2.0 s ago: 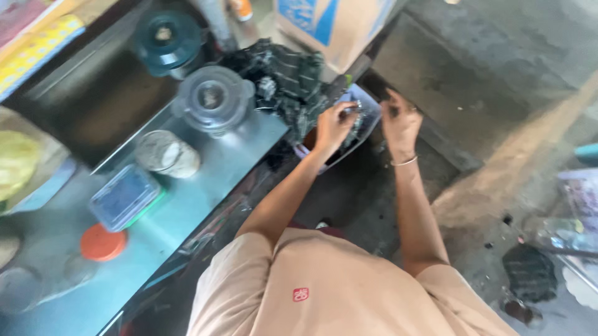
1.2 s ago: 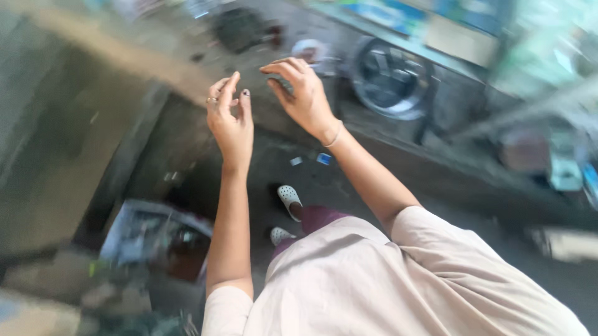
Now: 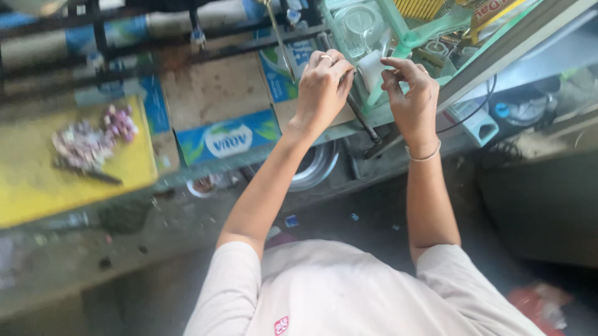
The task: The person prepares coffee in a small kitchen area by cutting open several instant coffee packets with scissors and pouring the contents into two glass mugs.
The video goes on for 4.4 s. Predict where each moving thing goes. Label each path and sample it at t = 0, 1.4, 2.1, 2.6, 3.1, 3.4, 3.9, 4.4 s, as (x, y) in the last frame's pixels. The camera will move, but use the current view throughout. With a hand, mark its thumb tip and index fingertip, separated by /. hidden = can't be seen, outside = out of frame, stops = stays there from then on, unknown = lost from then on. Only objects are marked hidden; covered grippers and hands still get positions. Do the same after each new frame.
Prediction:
left hand: (352, 72)/(349, 72) (308, 85)/(312, 80) (307, 202)/(298, 205) (268, 213)/(264, 199) (276, 134)/(274, 115) (289, 115)/(287, 99) (274, 114)/(269, 101) (264, 121)/(261, 110)
right hand: (385, 74)/(385, 58) (346, 106)/(346, 97) (354, 237)/(354, 235) (322, 243)/(328, 234) (288, 140)/(289, 132) (297, 173)/(298, 169) (300, 141)/(304, 134) (304, 134)/(311, 125)

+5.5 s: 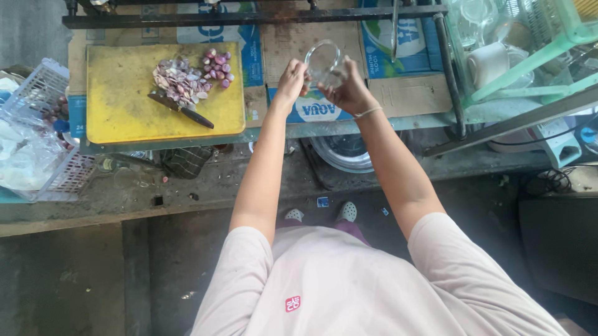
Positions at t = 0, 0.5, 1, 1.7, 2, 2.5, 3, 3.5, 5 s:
clear glass mug: (323, 63) (313, 76) (318, 74) stops
clear glass mug: hidden hidden hidden hidden hidden hidden (366, 164) (354, 81) (361, 93)
left hand: (304, 63)/(306, 71) (295, 81)/(291, 81) (288, 82)/(278, 81) (277, 93)/(273, 86) (279, 94)/(274, 87) (281, 91)/(276, 83) (284, 89)/(276, 81) (293, 80)/(284, 72) (334, 108)/(329, 99)
right hand: (350, 56)/(325, 70) (331, 72)/(336, 69) (360, 154)/(355, 154) (354, 123)/(360, 122) (351, 123)/(359, 121) (352, 120)/(365, 114) (360, 186)/(365, 165) (335, 94)/(366, 81) (358, 113)/(391, 93)

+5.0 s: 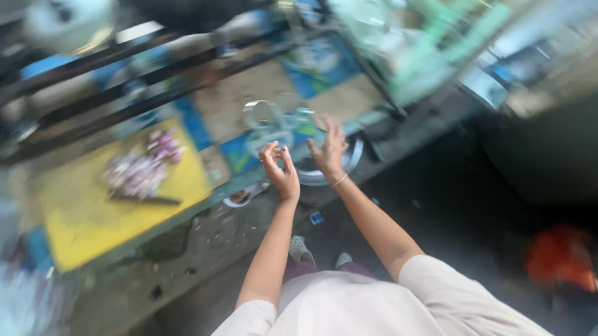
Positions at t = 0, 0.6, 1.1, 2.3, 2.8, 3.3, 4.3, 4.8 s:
left hand: (284, 148)/(276, 143) outside outside outside outside outside outside outside
right hand: (308, 141)/(328, 115) outside outside outside unknown

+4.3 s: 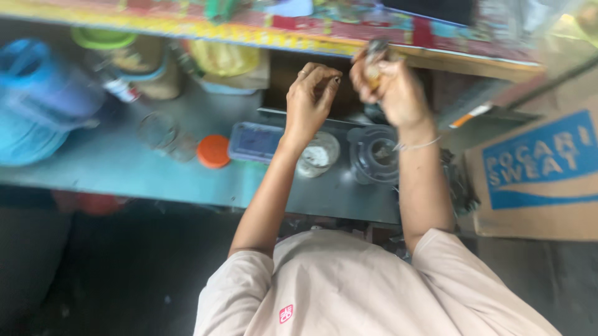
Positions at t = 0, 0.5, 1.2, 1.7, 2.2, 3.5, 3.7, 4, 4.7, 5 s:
small lighter: (375, 62) (146, 187) outside outside outside outside outside outside outside outside
left hand: (334, 79)/(335, 74) (65, 213)/(68, 206) outside outside outside outside outside outside outside outside
right hand: (387, 57)/(364, 58) (138, 174)/(161, 196) outside outside outside outside outside outside outside outside

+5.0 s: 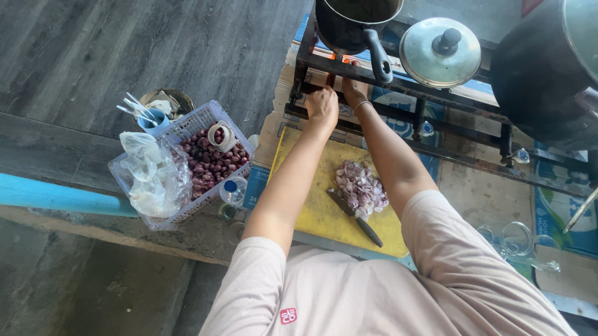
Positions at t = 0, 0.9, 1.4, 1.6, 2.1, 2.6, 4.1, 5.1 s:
small lighter: (349, 63) (352, 70) (352, 86) (365, 103) (424, 201) (447, 226) hidden hidden
left hand: (327, 101)/(326, 98) (329, 99)/(325, 97) (328, 98)/(323, 96) (328, 90)/(321, 91) (382, 162)/(373, 150) (432, 236)/(425, 222) outside outside
right hand: (347, 63)/(349, 65) (350, 65)/(350, 74) (349, 79)/(351, 86) (362, 96)/(365, 103) (423, 208)/(433, 198) (446, 240)/(451, 228) outside outside

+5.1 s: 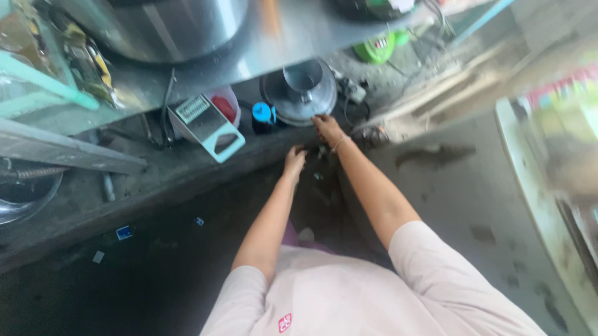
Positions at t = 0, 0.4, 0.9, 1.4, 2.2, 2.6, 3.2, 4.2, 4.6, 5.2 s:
steel mug with handle: (303, 77) (305, 81) (365, 92) (321, 89) (307, 90) (311, 81) (370, 128) (85, 207) outside outside
round steel pot lid: (299, 97) (299, 97) (303, 89) (304, 75) (304, 74) (302, 73) (302, 90) (285, 95) (285, 95) hidden
left hand: (308, 146)/(307, 140) (301, 106)/(302, 108) (297, 109)/(301, 104) (291, 87)/(295, 82) (290, 79)/(293, 77) (290, 78)/(294, 75) (302, 107)/(305, 108) (80, 227)/(66, 222) outside outside
right hand: (311, 116)/(312, 116) (306, 97)/(303, 103) (373, 113)/(371, 121) (323, 105)/(325, 103) (305, 100)/(306, 94) (317, 89)/(314, 97) (382, 151)/(379, 163) (147, 201)/(156, 212) outside outside

